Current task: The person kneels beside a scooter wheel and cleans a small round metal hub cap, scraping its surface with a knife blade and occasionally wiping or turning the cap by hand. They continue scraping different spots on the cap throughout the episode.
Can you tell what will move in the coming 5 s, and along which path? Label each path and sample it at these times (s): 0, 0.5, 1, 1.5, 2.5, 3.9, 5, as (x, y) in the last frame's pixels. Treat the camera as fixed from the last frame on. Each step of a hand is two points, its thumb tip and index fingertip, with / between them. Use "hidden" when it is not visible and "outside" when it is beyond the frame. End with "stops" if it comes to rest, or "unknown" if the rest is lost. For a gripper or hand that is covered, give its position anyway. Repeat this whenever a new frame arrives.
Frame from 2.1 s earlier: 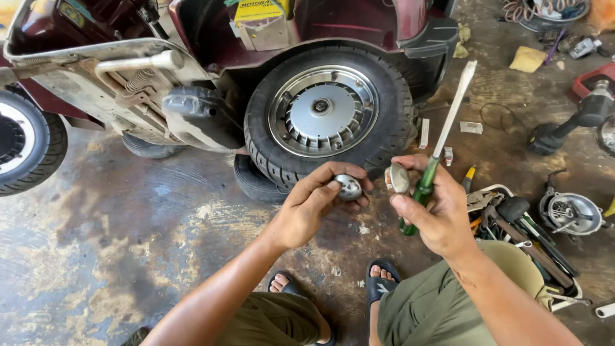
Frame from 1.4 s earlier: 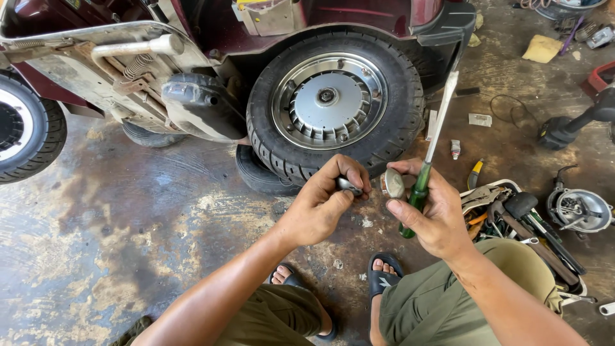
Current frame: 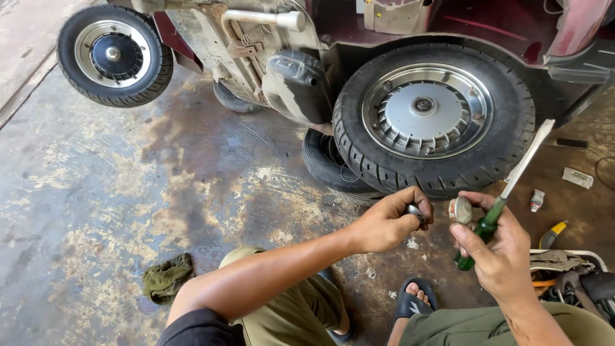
round metal hub cap with dark spots: (415, 213) (420, 210) (422, 213) (401, 191) (411, 204) (461, 217) (435, 228)
domed metal cap with rusty rim: (460, 210) (458, 212) (461, 216) (439, 222) (396, 264) (409, 262) (409, 262)
green-handled flat screwdriver: (502, 199) (499, 200) (510, 204) (480, 211) (414, 256) (428, 263) (428, 263)
yellow and black utility knife: (553, 235) (553, 235) (553, 235) (553, 235) (553, 235) (553, 235) (614, 221)
left hand: (412, 221)/(426, 217) (433, 214)/(434, 215) (406, 180)/(443, 193) (404, 191)/(413, 179) (414, 197)/(427, 203) (457, 229)/(478, 210) (436, 243)/(446, 219)
right hand: (458, 232)/(466, 197) (454, 234)/(464, 198) (449, 235)/(464, 201) (421, 231)/(438, 204) (387, 262)/(405, 269) outside outside

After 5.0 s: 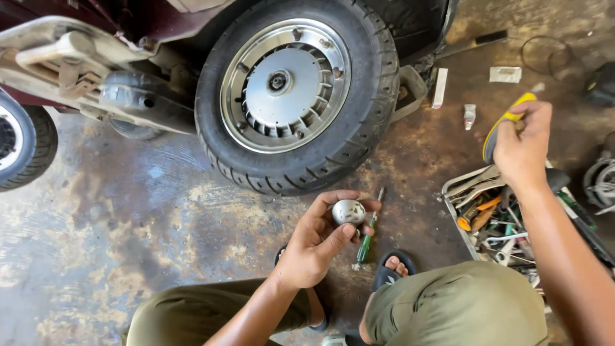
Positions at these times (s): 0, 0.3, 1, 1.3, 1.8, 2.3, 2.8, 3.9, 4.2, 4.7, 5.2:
round metal hub cap with dark spots: (348, 212) (340, 207) (322, 201) (320, 202) (325, 206) (335, 212) stops
yellow and black utility knife: (505, 124) (440, 145) (359, 211) (356, 213) (362, 210) (386, 205) (367, 213) stops
left hand: (353, 230)/(357, 197) (342, 224)/(339, 190) (323, 213)/(316, 184) (319, 211)/(316, 186) (325, 214)/(320, 189) (320, 213)/(332, 192) (323, 210)/(332, 188) (322, 211)/(328, 192) stops
right hand: (507, 127)/(518, 110) (429, 161)/(446, 126) (361, 214)/(364, 212) (361, 217)/(361, 213) (365, 211)/(370, 210) (375, 214)/(368, 199) (361, 212)/(372, 224) (365, 215)/(372, 216) (362, 216)/(373, 217) stops

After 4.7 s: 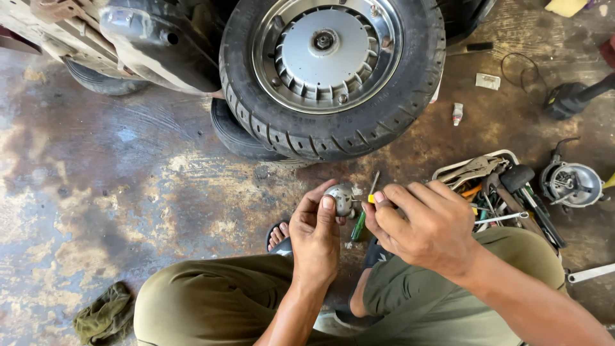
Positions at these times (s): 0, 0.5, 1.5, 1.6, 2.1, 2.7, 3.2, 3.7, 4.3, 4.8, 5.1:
round metal hub cap with dark spots: (338, 200) (338, 198) (352, 132) stops
yellow and black utility knife: (373, 199) (371, 199) (406, 141) (407, 139) (389, 143) (383, 143) (382, 143) (385, 146) (387, 142) (386, 145) (382, 146)
left hand: (329, 198)/(333, 180) (328, 196)/(332, 180) (368, 149)/(349, 115) (358, 150)/(344, 116) (358, 144)/(349, 113) stops
right hand: (374, 201)/(386, 208) (372, 202)/(385, 208) (392, 138)/(393, 129) (393, 137)/(395, 127) (371, 140)/(381, 139) (369, 133)/(379, 146) (369, 133)/(378, 144) (372, 136)/(379, 143) (371, 133)/(379, 141) (371, 137)/(377, 142) (369, 136)/(375, 146)

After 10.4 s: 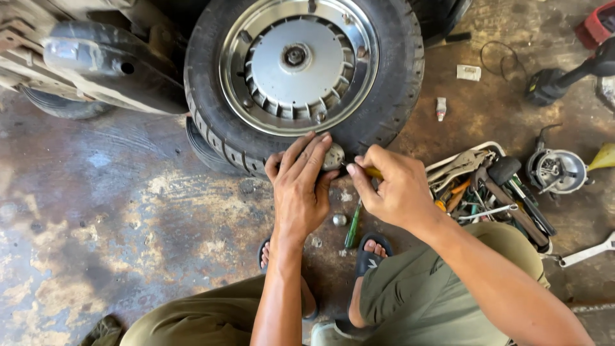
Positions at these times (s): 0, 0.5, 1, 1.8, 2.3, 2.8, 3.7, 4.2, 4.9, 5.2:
yellow and black utility knife: (372, 172) (372, 175) (375, 165) hidden hidden hidden hidden hidden (365, 161) hidden
right hand: (353, 164)/(364, 171) (354, 166)/(363, 173) (361, 163)/(361, 163) (358, 167)/(353, 168) (360, 165)/(361, 166) (357, 165)/(359, 169) (356, 161)/(357, 163) stops

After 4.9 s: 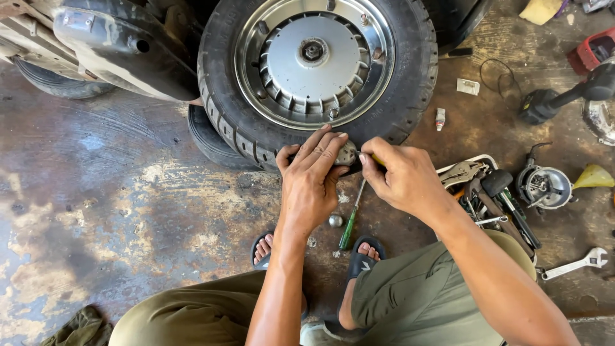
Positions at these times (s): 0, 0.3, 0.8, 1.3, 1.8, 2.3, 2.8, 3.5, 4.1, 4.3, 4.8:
right hand: (366, 156)/(364, 157) (364, 160)/(365, 161) (368, 160)/(370, 165) (368, 158)/(376, 161) (367, 161)/(372, 161) (364, 164)/(368, 162) (369, 159)/(372, 157) (371, 159)/(373, 157) (371, 163)/(373, 165) (368, 166)/(368, 168) (370, 169)/(372, 168)

